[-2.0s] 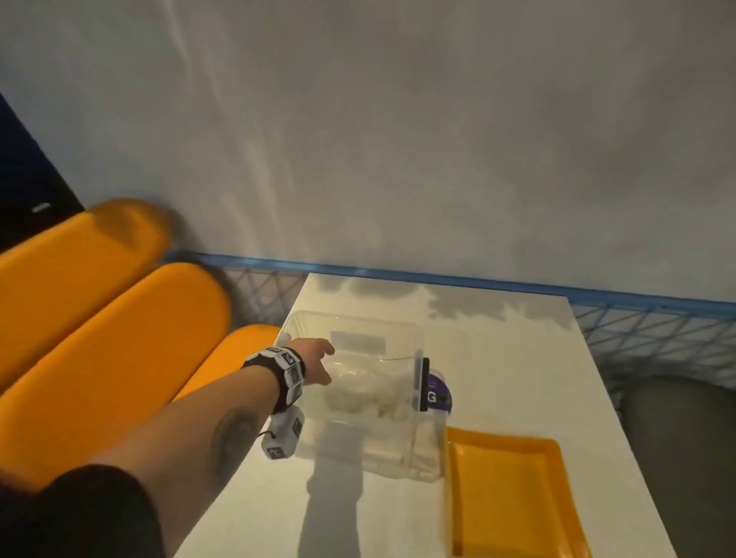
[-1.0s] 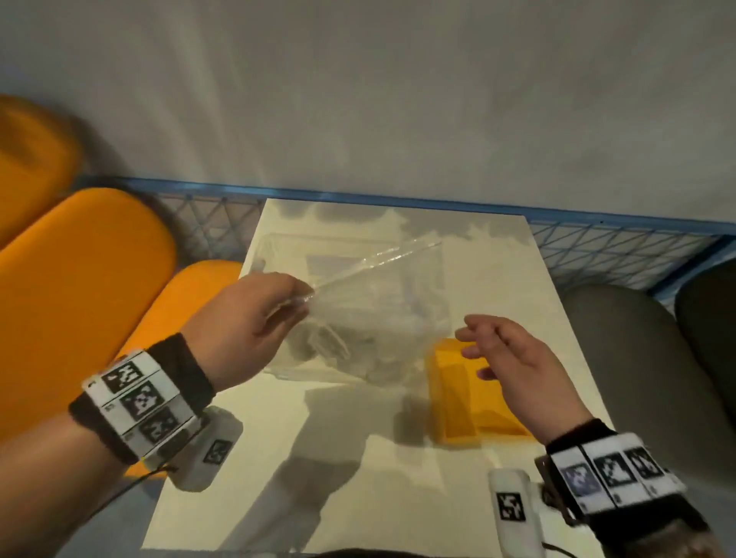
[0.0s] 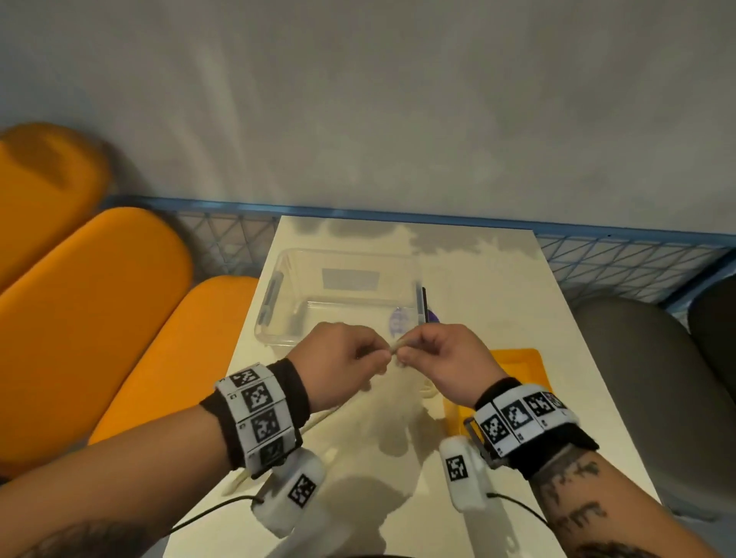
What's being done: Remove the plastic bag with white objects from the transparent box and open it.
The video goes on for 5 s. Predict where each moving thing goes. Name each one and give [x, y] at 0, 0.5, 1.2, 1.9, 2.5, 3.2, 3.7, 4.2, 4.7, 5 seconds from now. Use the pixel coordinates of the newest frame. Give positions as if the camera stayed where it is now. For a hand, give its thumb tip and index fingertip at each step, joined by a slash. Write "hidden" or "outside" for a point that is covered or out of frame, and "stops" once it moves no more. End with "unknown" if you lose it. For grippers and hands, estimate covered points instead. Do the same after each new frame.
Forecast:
clear plastic zip bag: [368, 420] [392, 425] [402, 416] [396, 421] [389, 421] [385, 433] [388, 427] [390, 409] [394, 431] [390, 413]
left hand: [389, 353]/[389, 363] [416, 364]/[404, 367] [401, 345]/[399, 355] [379, 351]/[379, 361] [373, 362]/[375, 375] [377, 376]/[375, 392] [369, 384]/[368, 397] [347, 370]/[352, 378] [373, 411]/[368, 404] [325, 377]/[333, 383]
right hand: [398, 353]/[394, 356] [410, 348]/[407, 356] [424, 347]/[425, 356] [413, 358]/[416, 361] [405, 373]/[409, 374] [385, 391]/[389, 394] [391, 396]/[397, 396] [436, 435]/[432, 429] [427, 367]/[425, 367] [434, 393]/[439, 393]

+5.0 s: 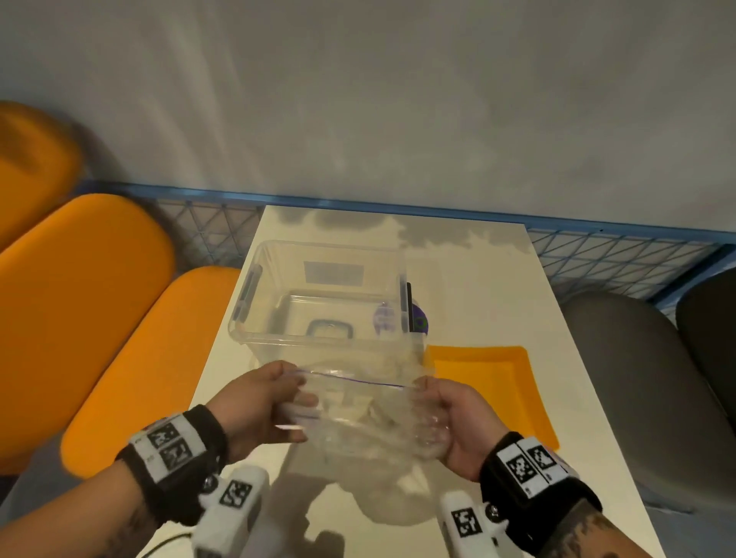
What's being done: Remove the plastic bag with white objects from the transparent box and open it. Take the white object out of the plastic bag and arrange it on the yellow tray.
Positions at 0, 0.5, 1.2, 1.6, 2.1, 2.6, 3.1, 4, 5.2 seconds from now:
clear plastic zip bag: [366, 416] [369, 415] [354, 411] [343, 410] [345, 405] [350, 428] [363, 419] [347, 401] [347, 401]
small white piece: hidden hidden hidden hidden hidden hidden hidden [424, 385] [443, 371]
left hand: [298, 378]/[306, 384] [358, 340]/[349, 344] [320, 377]/[332, 376] [305, 390]/[303, 390] [318, 406]/[313, 387] [328, 444]/[325, 407] [376, 414]/[371, 402] [425, 375]/[423, 370] [446, 397]/[431, 381]
right hand: [412, 396]/[417, 396] [373, 398]/[368, 414] [398, 381]/[389, 399] [380, 374]/[374, 384] [392, 406]/[385, 401] [370, 458]/[383, 411] [404, 440]/[407, 439] [448, 379]/[447, 364] [443, 365]/[444, 366]

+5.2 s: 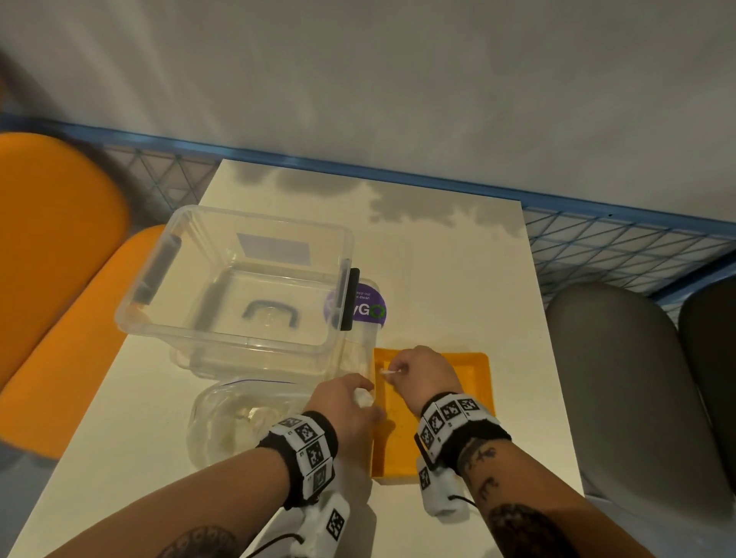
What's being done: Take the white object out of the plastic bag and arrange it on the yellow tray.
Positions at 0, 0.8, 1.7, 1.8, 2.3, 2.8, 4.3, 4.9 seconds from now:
small white piece: [363, 397] [365, 402] [365, 394] [367, 392] [385, 380] [386, 391] [388, 378] [388, 378]
left hand: [382, 408]/[371, 385] [383, 412]/[372, 386] [391, 407]/[370, 373] [395, 408]/[376, 373] [386, 388]/[385, 374] [386, 398]/[373, 370] [285, 429]/[284, 427] [282, 419]/[277, 429]
right hand: [387, 369]/[389, 369] [385, 365]/[391, 366] [387, 355]/[392, 355] [379, 368]/[381, 361] [403, 372]/[401, 372] [389, 378]/[395, 379] [407, 491]/[405, 478] [416, 496]/[407, 467]

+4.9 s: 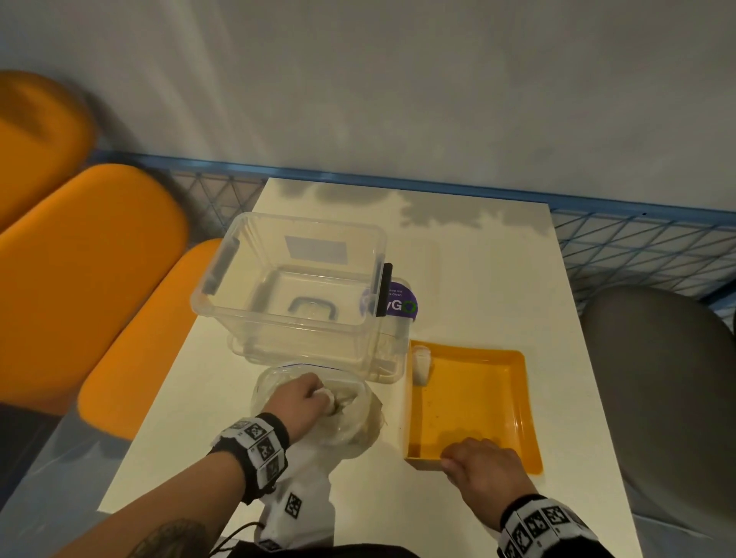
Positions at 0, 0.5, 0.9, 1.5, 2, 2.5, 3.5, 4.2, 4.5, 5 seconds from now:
small white piece: hidden hidden hidden [407, 380] [437, 358] [432, 378] [423, 382] [423, 375] stops
small white piece: hidden hidden hidden hidden hidden hidden hidden [399, 374] [406, 371] [432, 378]
left hand: [325, 395]/[321, 404] [327, 409]/[323, 402] [333, 393]/[327, 399] [408, 365]/[405, 379] [427, 364]/[419, 366] [432, 378]/[423, 381] [417, 389]/[404, 381] [423, 384]/[410, 358] [437, 397]/[424, 329] [428, 367]/[427, 350]
right hand: [449, 462]/[440, 448] [442, 456]/[442, 455] [440, 452]/[443, 459] [438, 396]/[427, 395] [434, 367]/[445, 363] [428, 388]/[426, 366] [427, 378]/[421, 377] [429, 360]/[436, 358] [418, 367]/[413, 366] [443, 377]/[446, 369]

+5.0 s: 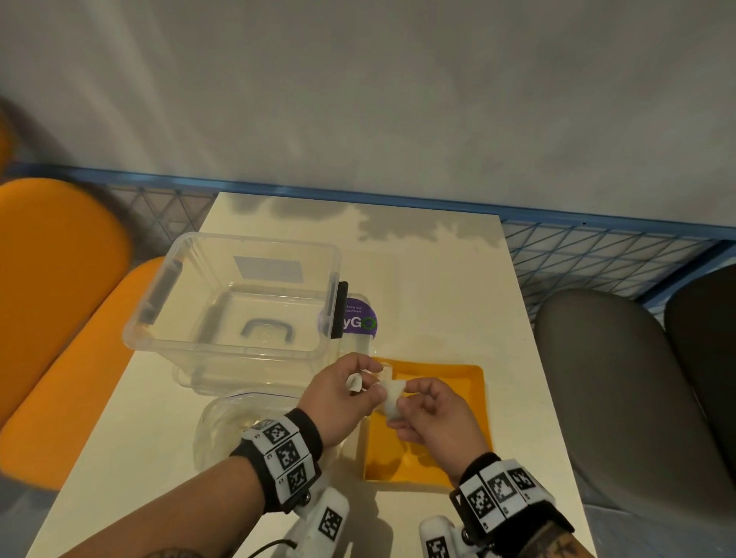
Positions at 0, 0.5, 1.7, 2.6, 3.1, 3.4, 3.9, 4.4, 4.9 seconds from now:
small white piece: [391, 398] [391, 434] [384, 406] stops
small white piece: [355, 382] [350, 399] [362, 392] [402, 432] [382, 421] stops
left hand: [385, 389]/[383, 372] [365, 400]/[370, 384] [378, 405]/[376, 380] [368, 401]/[376, 384] [379, 427]/[380, 391] [378, 427]/[380, 392] [380, 419]/[382, 389] [265, 440]/[264, 424] [271, 436]/[270, 443]
right hand: [400, 399]/[403, 390] [390, 426]/[389, 427] [389, 369]/[392, 372] [402, 416]/[400, 418] [381, 406]/[382, 403] [389, 406]/[401, 397] [395, 406]/[402, 403] [393, 482]/[407, 492] [397, 483]/[407, 486]

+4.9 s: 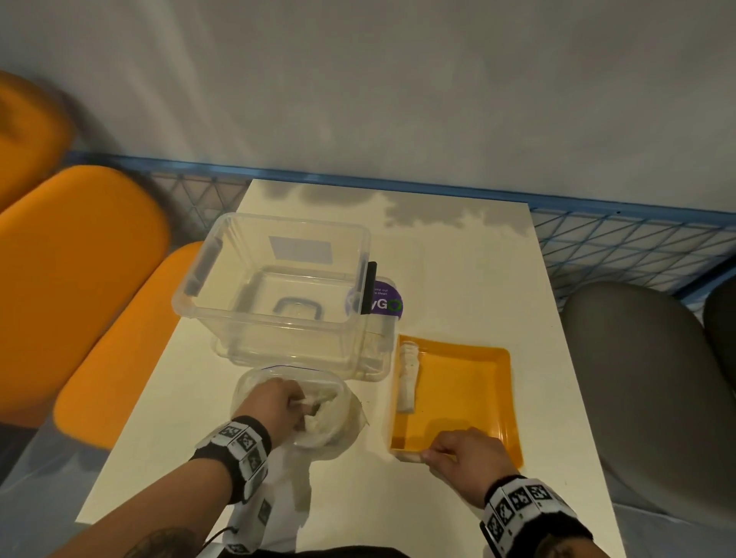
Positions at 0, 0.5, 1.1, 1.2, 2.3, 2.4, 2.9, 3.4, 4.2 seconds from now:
small white piece: hidden [293, 377] [414, 364] [421, 365] [427, 414] [417, 426] [407, 405] [405, 411] [405, 411]
small white piece: hidden hidden hidden hidden [369, 368] [368, 369] [364, 373] [375, 386] [403, 380]
left hand: [303, 404]/[303, 410] [292, 388]/[303, 367] [431, 396]/[425, 349] [438, 397]/[433, 347] [364, 385]/[381, 363] [364, 386]/[378, 363] [363, 388]/[374, 367] [371, 400]/[386, 380] [407, 389]/[416, 336]
right hand: [422, 452]/[431, 457] [422, 451]/[432, 456] [414, 367]/[416, 361] [416, 360]/[422, 362] [428, 408]/[425, 406] [419, 422]/[417, 419] [404, 391]/[407, 389] [418, 410]/[416, 399] [406, 377]/[407, 381]

